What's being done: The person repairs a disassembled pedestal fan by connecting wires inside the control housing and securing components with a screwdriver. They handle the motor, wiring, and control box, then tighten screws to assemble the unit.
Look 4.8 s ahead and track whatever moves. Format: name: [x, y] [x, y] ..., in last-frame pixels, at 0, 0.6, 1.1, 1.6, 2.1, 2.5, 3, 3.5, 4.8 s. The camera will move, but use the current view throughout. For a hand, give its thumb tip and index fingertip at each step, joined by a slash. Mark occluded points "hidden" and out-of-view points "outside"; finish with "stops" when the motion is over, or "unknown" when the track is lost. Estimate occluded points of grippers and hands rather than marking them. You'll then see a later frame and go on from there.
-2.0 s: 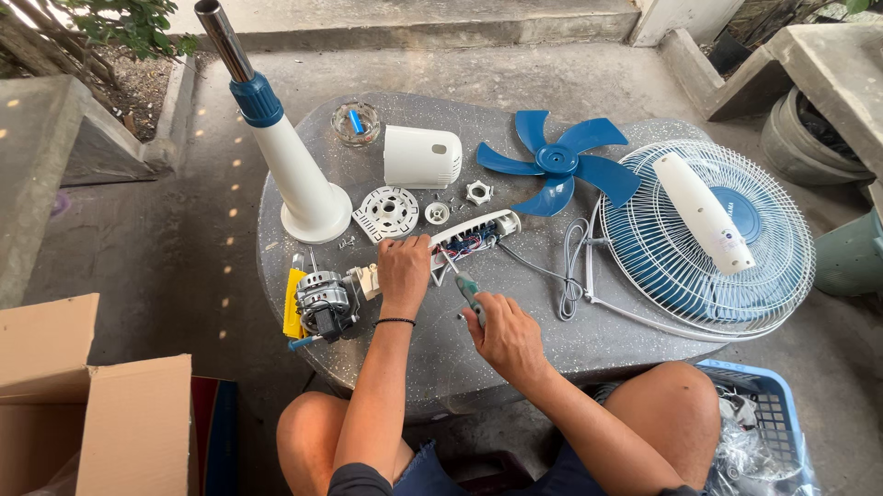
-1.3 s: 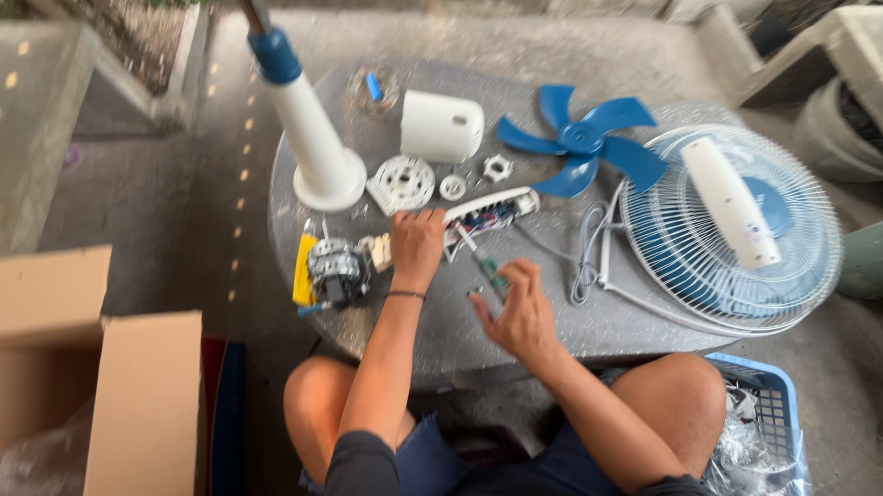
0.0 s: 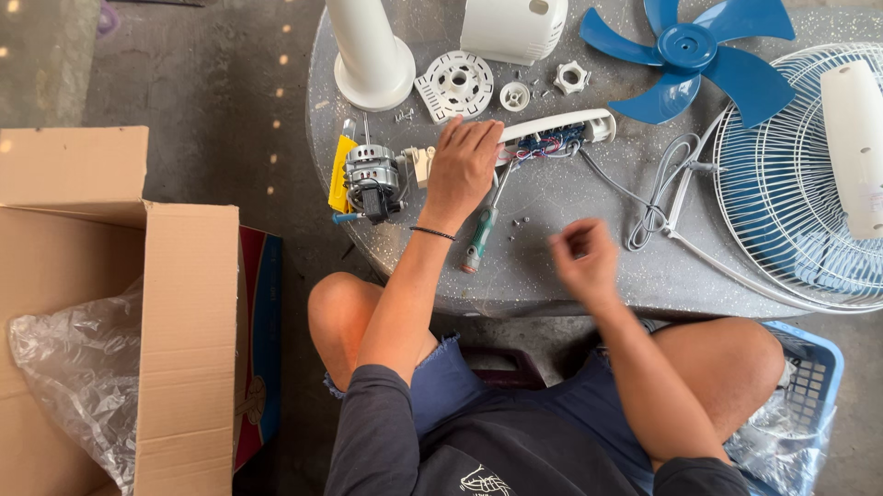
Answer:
green-handled screwdriver: [487, 219] [489, 219] [472, 227] [472, 215] [479, 221] [479, 222] [481, 225] [481, 225] [501, 285]
left hand: [503, 146]/[500, 123] [498, 246]/[470, 236] [460, 246]/[451, 239] [466, 231]/[461, 221] [461, 231]/[472, 219] [485, 225]/[485, 208] [501, 148]/[504, 139] [492, 146]/[499, 137] [508, 155]/[511, 127]
right hand: [551, 235]/[567, 229] [566, 243]/[575, 229] [563, 250]/[573, 228] [570, 167]/[575, 136] [560, 162]/[566, 141] [566, 161]/[560, 141] [570, 159]/[563, 139] [582, 164]/[571, 143] [505, 294]/[481, 282]

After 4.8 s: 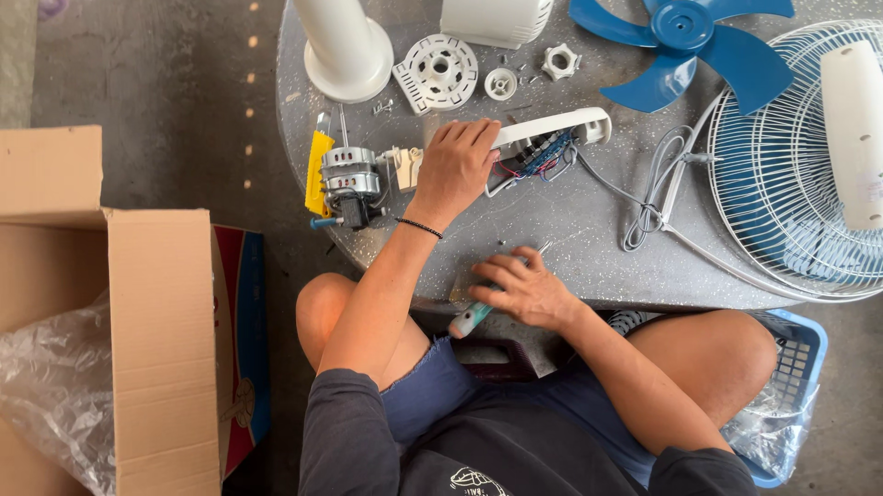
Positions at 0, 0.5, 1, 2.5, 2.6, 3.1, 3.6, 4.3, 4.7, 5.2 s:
green-handled screwdriver: [488, 302] [611, 262] [648, 228] outside outside [788, 244] [836, 249] [857, 223] [572, 273] [547, 240]
left hand: [495, 156]/[497, 126] [532, 232]/[537, 200] [565, 242]/[570, 225] [628, 143]/[645, 132] [587, 169]/[599, 156] [489, 264]/[485, 250] [564, 248]/[562, 245] [606, 206]/[625, 186] [493, 216]/[491, 210] [493, 231]/[490, 224]
right hand: [495, 298]/[470, 290] [590, 257]/[599, 242] [673, 222]/[660, 210] outside/[881, 220] outside/[869, 216] [827, 236]/[804, 213] [865, 241]/[850, 211] [788, 215]/[775, 206] [564, 279]/[555, 253] [551, 259]/[542, 231]

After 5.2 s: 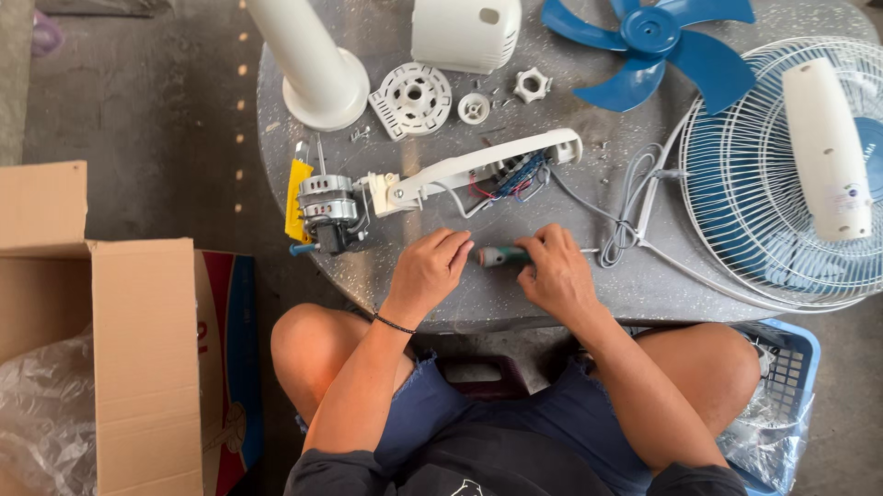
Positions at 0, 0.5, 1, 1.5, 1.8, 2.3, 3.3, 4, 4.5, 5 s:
green-handled screwdriver: [521, 254] [546, 248] [560, 248] stops
blue and black wired switch assembly: [520, 172] [534, 159] [537, 156] [529, 171] [528, 170] [525, 171] [553, 169] [573, 161] [551, 185] [556, 191]
left hand: [469, 244]/[466, 238] [525, 208]/[527, 170] [523, 182]/[529, 159] [527, 210]/[535, 188] [529, 218]/[536, 189] [513, 203]/[497, 176] [529, 200]/[543, 181] [545, 194]/[538, 179] [543, 197]/[544, 179] [546, 208]/[549, 184]
right hand: [530, 270]/[520, 243] [565, 228]/[568, 212] [561, 232]/[570, 211] [566, 235]/[578, 213] [562, 232]/[573, 211] [560, 222]/[566, 203] [571, 183]/[577, 137] [587, 178]/[591, 161] [550, 215]/[562, 191] [578, 195]/[570, 183]

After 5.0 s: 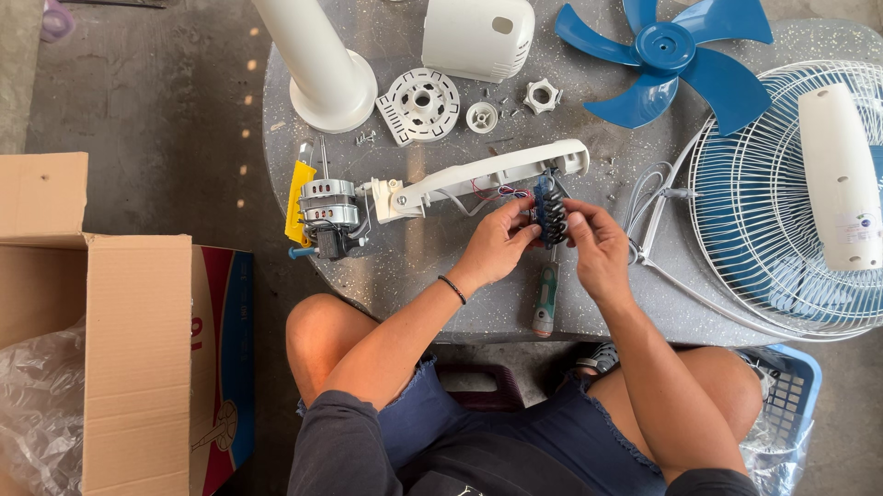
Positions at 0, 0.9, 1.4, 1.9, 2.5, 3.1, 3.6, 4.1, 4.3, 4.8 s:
blue and black wired switch assembly: [549, 211] [547, 222] [547, 222] [540, 211] stops
left hand: [538, 229]/[542, 204] [555, 256]/[548, 212] [551, 257]/[547, 216] [537, 222]/[537, 198] [537, 218]/[534, 194] [538, 220]/[535, 195] [531, 215]/[534, 188] [531, 224]/[536, 188] [534, 223]/[536, 189] [529, 228]/[538, 187]
right hand: [571, 217]/[563, 203] [560, 218]/[549, 207] [557, 222]/[553, 204] [549, 244]/[548, 199] [549, 242]/[545, 217] stops

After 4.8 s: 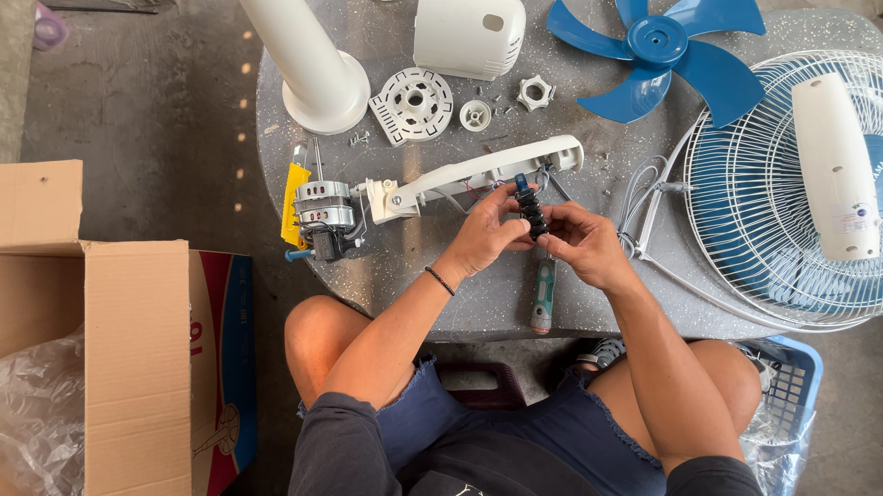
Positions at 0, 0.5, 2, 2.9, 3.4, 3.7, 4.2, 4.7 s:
blue and black wired switch assembly: [530, 208] [531, 205] [530, 210] [522, 213] [548, 191] [547, 187] [535, 177] [528, 180]
left hand: [526, 227]/[534, 186] [534, 232]/[534, 188] [524, 210]/[530, 193] [514, 215]/[523, 179] [512, 215]/[508, 198] [503, 217]/[501, 188] [499, 210]/[493, 210] [505, 201]/[498, 184]
right hand: [542, 240]/[537, 213] [544, 242]/[538, 215] [543, 244]/[537, 218] [541, 245]/[535, 218] [565, 218]/[572, 190] [571, 209]/[580, 183] [567, 190]/[570, 178] [561, 184]/[555, 175]

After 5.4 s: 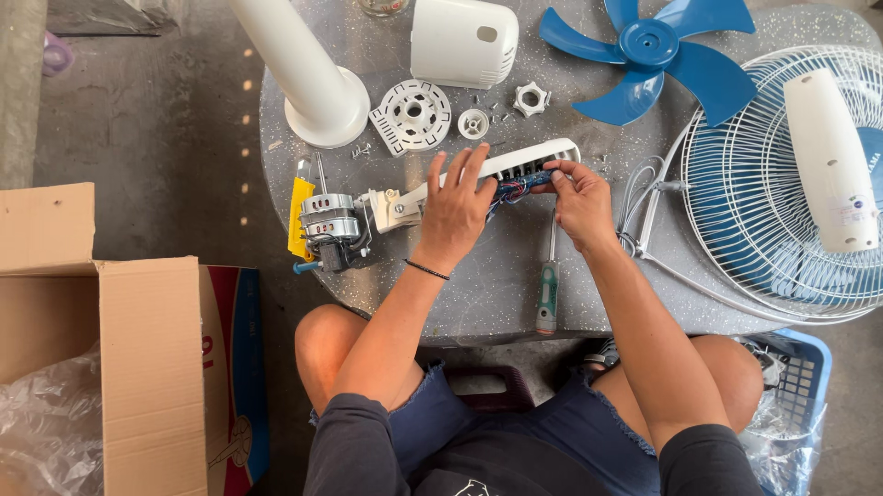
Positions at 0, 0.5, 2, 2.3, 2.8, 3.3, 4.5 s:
left hand: [487, 189]/[487, 180] [482, 188]/[478, 185] [482, 182]/[478, 184] [481, 181]/[478, 183] [486, 187]/[477, 152] [483, 182]/[482, 159] [488, 182]/[490, 163]
right hand: [556, 172]/[543, 167] [561, 179]/[566, 168] [533, 200]/[536, 186] [532, 199]/[536, 176] [530, 195]/[533, 180] [529, 196]/[534, 175] [639, 190]/[639, 180]

